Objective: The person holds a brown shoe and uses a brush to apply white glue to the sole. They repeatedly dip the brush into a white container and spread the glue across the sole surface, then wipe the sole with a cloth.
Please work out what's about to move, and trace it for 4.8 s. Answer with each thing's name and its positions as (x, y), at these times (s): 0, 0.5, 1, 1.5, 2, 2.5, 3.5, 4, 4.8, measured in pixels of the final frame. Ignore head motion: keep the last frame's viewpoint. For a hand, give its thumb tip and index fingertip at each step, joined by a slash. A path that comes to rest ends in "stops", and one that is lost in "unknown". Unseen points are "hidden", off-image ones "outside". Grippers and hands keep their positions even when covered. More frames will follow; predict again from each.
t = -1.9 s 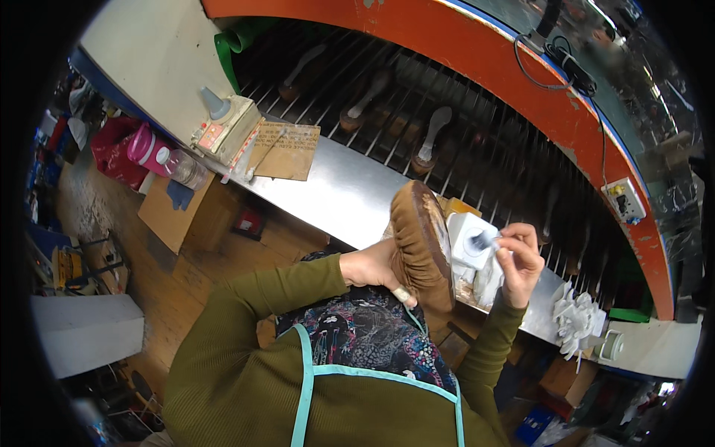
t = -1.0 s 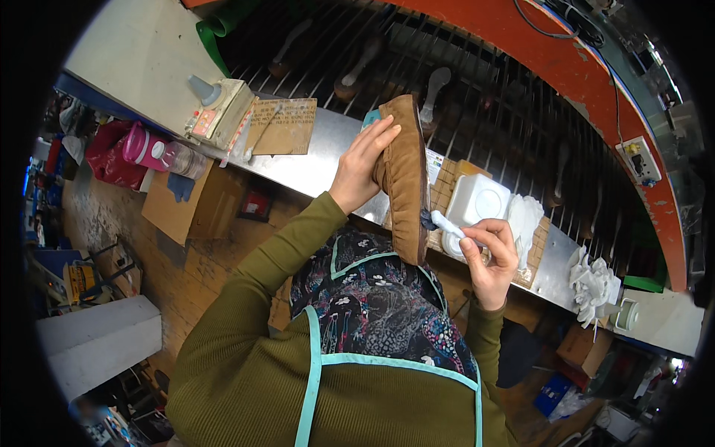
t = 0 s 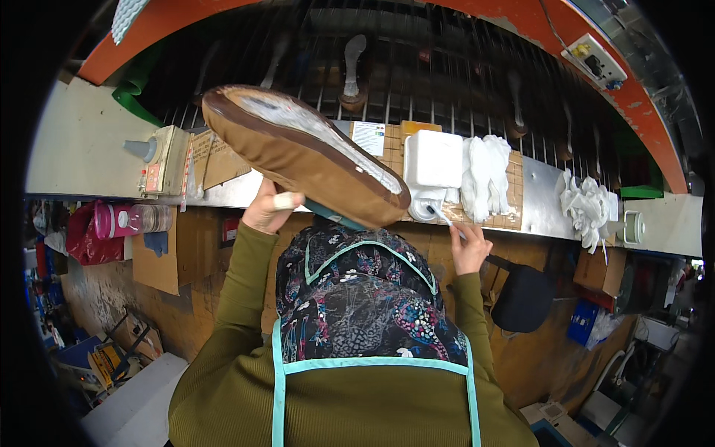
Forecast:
brown suede shoe on a last: (304, 156) (305, 176) (368, 169) (400, 161) (389, 154) (387, 148) (384, 149) (360, 150) (337, 158)
white-handled glue brush: (444, 218) (438, 207) (445, 199) (441, 149) (443, 77) (441, 81) (431, 153) (418, 196) (386, 154)
left hand: (290, 199)/(300, 151) (243, 138)/(329, 127) (335, 141)/(369, 136) (387, 168)/(393, 122) (391, 179)/(380, 117) (383, 155)/(386, 108) (367, 120)/(385, 101) (339, 139)/(351, 116) (323, 155)/(323, 121)
right hand: (453, 228)/(455, 226) (451, 215)/(452, 211) (457, 213)/(457, 210) (460, 175)/(467, 163) (466, 105)/(472, 93) (460, 99)/(465, 86) (452, 162)/(456, 150) (433, 211)/(433, 203) (409, 176)/(415, 163)

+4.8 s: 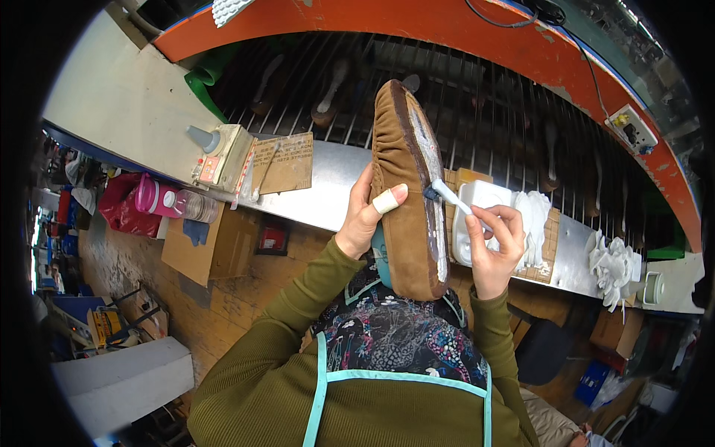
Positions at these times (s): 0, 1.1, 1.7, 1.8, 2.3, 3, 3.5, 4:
brown suede shoe on a last: (410, 192) (417, 177) (423, 198) (425, 203) (432, 240) (432, 277) (427, 266) (394, 187)
white-handled glue brush: (451, 197) (460, 248) (474, 244) (475, 240) (473, 243) (444, 255) (529, 221) (485, 258)
left hand: (402, 188)/(399, 157) (415, 149)/(417, 136) (432, 147)/(445, 162) (433, 150)/(448, 166) (447, 205)/(464, 212) (439, 267)/(462, 281) (422, 235)/(457, 268) (351, 145)/(401, 148)
right hand: (468, 219)/(475, 208) (473, 256)/(474, 245) (487, 250)/(488, 238) (489, 247)/(489, 235) (483, 244)/(482, 228) (457, 250)/(447, 235) (533, 228)/(528, 221) (492, 267)/(495, 267)

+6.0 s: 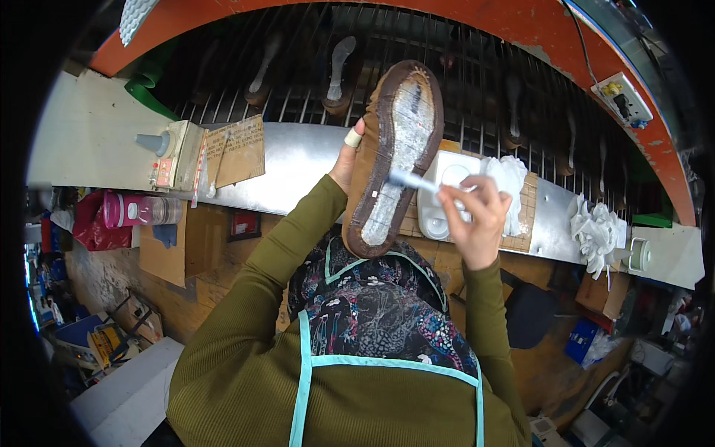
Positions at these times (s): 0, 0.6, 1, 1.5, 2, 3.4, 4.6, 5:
brown suede shoe on a last: (393, 159) (421, 123) (435, 84) (434, 91) (431, 82) stops
brown suede shoe on a last: (513, 112) (513, 112) (513, 112) (513, 112) (513, 112) (417, 240) (180, 185) (213, 166)
white-handled glue brush: (419, 183) (471, 235) (477, 258) (455, 184) (477, 160) (522, 228) (443, 199) (445, 205)
left hand: (356, 116)/(399, 125) (383, 99)/(415, 107) (419, 89)/(428, 87) (412, 97)/(427, 102) (339, 112)/(362, 127) (364, 244)/(417, 224) (177, 256)/(160, 144) (216, 235)/(200, 133)
right hand: (440, 204)/(442, 194) (476, 252)/(477, 247) (472, 273)/(465, 276) (423, 202)/(456, 204) (436, 176)/(473, 175) (479, 278)/(495, 250) (458, 215)/(455, 204) (459, 212)/(458, 212)

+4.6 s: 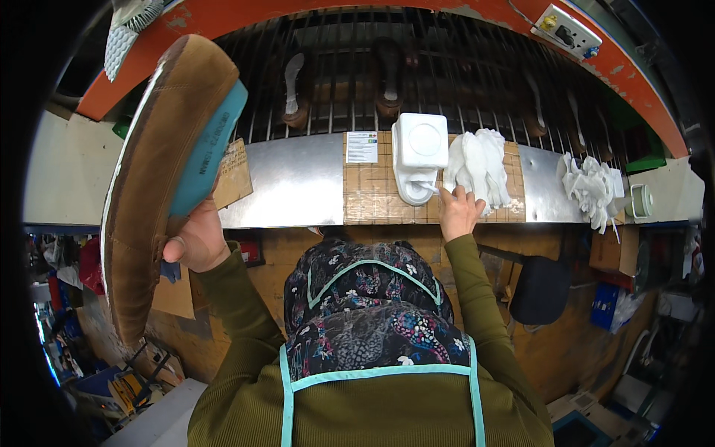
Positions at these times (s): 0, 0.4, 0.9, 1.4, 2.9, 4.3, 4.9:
brown suede shoe on a last: (165, 179) (193, 167) (312, 178) (375, 153) (361, 155) (341, 158) (350, 164)
white-handled glue brush: (429, 188) (433, 194) (436, 174) (429, 153) (421, 132) (397, 226) (425, 236)
left hand: (169, 255)/(150, 164) (203, 233)/(184, 151) (306, 165)/(280, 122) (365, 155)/(355, 159) (353, 153)/(346, 159) (336, 153)/(321, 139) (350, 159)/(337, 133)
right hand: (447, 200)/(442, 190) (448, 197)/(447, 198) (460, 192)/(461, 183) (452, 183)/(451, 165) (454, 139)/(449, 123) (432, 203)/(428, 187) (442, 252)/(437, 239)

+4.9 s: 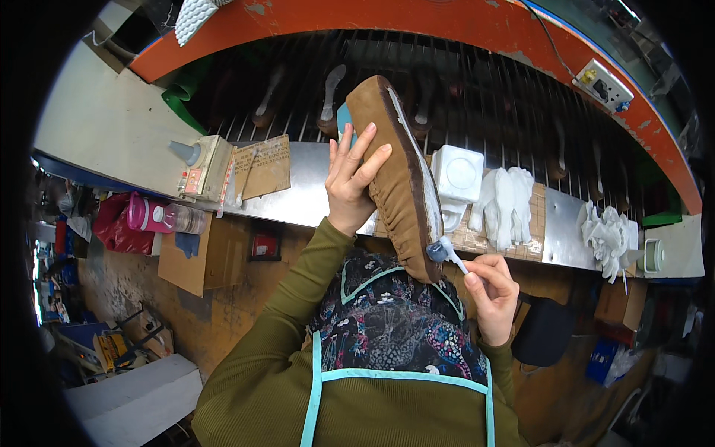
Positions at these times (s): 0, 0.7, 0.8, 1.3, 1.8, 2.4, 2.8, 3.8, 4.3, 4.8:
brown suede shoe on a last: (397, 179) (400, 164) (400, 161) (401, 156) (416, 164) (418, 188) (417, 208) (348, 199) (285, 202) (310, 213)
white-handled glue brush: (452, 256) (451, 187) (452, 180) (459, 211) (476, 216) (452, 186) (432, 178) (466, 240) (468, 221) (459, 222)
left hand: (395, 174)/(391, 147) (401, 162)/(400, 135) (400, 160)/(399, 132) (391, 154)/(394, 119) (407, 164)/(403, 118) (419, 218)/(410, 158) (416, 280)/(435, 221) (337, 250)/(349, 193) (240, 196)/(296, 164) (266, 194)/(337, 188)
right hand: (465, 273)/(463, 260) (471, 211)/(474, 197) (471, 204)/(473, 189) (476, 226)/(475, 213) (487, 228)/(487, 215) (461, 194)/(459, 179) (439, 182)/(436, 165) (476, 250)/(478, 244) (464, 233)/(462, 220) (475, 229)/(471, 225)

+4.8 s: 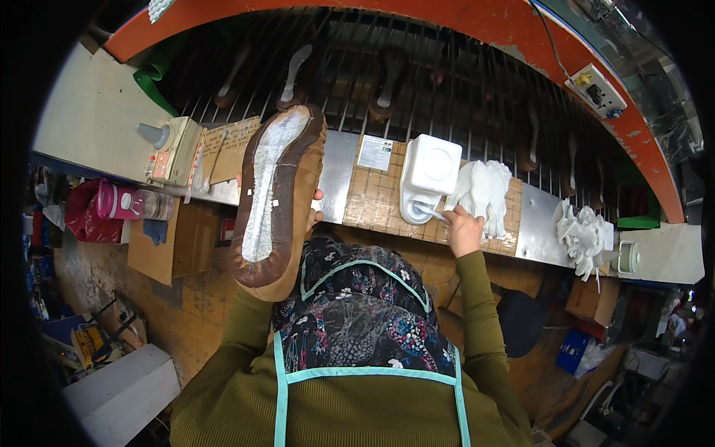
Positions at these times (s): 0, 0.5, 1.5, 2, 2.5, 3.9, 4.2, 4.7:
brown suede shoe on a last: (277, 201) (330, 174) (390, 159) (398, 158) (400, 163) (351, 183) (348, 177) (340, 165)
white-handled glue brush: (432, 212) (446, 187) (440, 99) (442, 117) (436, 146) (389, 166) (387, 165) (390, 205)
left hand: (233, 180)/(307, 175) (279, 147)/(335, 141) (377, 210)/(377, 131) (380, 197)/(384, 126) (377, 163)/(395, 124) (339, 166)/(346, 145) (337, 160)/(344, 138) (325, 145)/(335, 126)
right hand: (449, 221)/(445, 216) (463, 201)/(465, 195) (461, 126)/(465, 113) (460, 135)/(469, 120) (457, 160)/(465, 146) (408, 187)/(411, 176) (407, 183)/(407, 171) (406, 214)/(406, 202)

